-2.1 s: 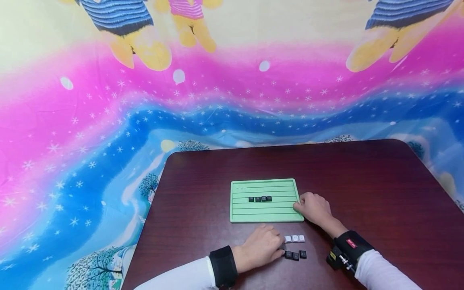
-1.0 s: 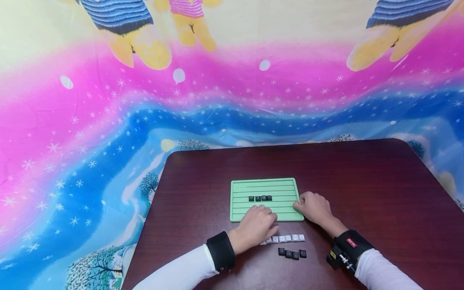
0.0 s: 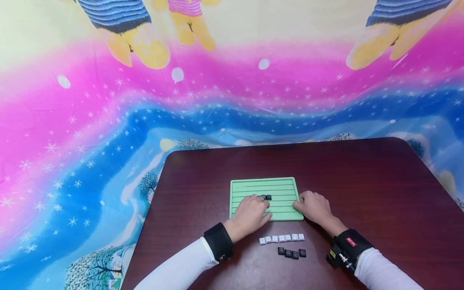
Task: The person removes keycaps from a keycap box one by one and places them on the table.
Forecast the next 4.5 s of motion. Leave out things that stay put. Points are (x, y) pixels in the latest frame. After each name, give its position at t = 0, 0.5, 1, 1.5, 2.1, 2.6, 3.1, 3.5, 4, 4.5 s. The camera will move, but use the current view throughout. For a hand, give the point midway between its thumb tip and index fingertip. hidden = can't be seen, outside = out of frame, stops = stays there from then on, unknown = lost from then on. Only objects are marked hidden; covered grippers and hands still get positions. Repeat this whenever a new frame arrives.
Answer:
left hand: (272, 212) (270, 206) (267, 201) (267, 199) stops

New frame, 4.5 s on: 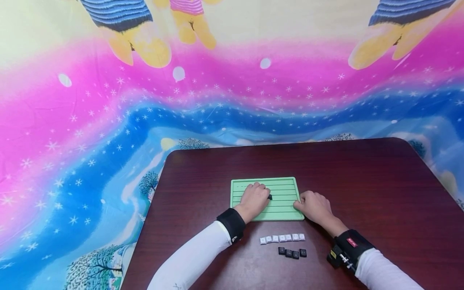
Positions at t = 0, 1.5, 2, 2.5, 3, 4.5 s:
black keycap: (270, 197) (269, 192) (267, 194) (266, 195) (266, 198) (273, 218)
left hand: (269, 197) (269, 195) (268, 196) (265, 197) (267, 200) (274, 220)

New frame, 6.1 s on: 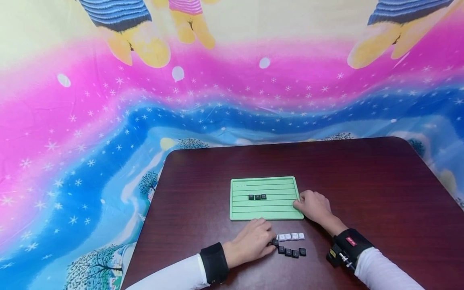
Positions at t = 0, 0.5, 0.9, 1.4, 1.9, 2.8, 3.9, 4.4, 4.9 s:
left hand: (276, 246) (276, 249) (277, 251) (276, 252) (276, 254) (276, 244) (270, 224) (266, 215) (264, 208)

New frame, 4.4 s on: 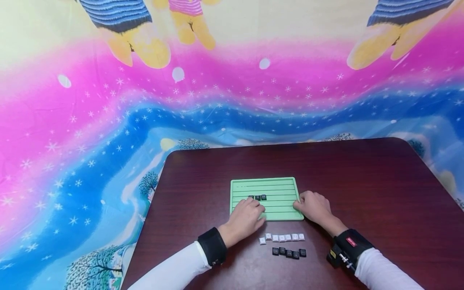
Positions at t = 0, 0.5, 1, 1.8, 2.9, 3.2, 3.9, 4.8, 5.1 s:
left hand: (266, 216) (264, 208) (263, 202) stops

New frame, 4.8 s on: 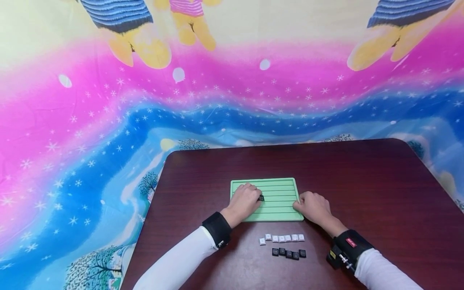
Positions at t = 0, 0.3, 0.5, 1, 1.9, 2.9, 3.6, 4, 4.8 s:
black keycap: (261, 198) (262, 201) (262, 202) (263, 204) (262, 210) (263, 217) (265, 224) (267, 230) (269, 243)
left hand: (262, 199) (263, 201) (264, 203) (264, 205) (264, 211) (264, 219) (266, 226) (269, 232) (270, 246)

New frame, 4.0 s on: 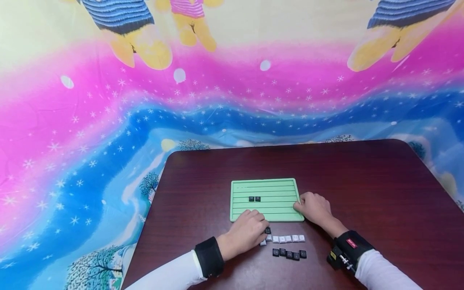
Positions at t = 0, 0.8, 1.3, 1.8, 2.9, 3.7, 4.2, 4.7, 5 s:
black keycap: (268, 230) (269, 244) (269, 249) stops
left hand: (270, 232) (271, 246) (271, 252) (271, 254) (273, 255) (271, 238) (268, 230) (266, 222) (264, 218)

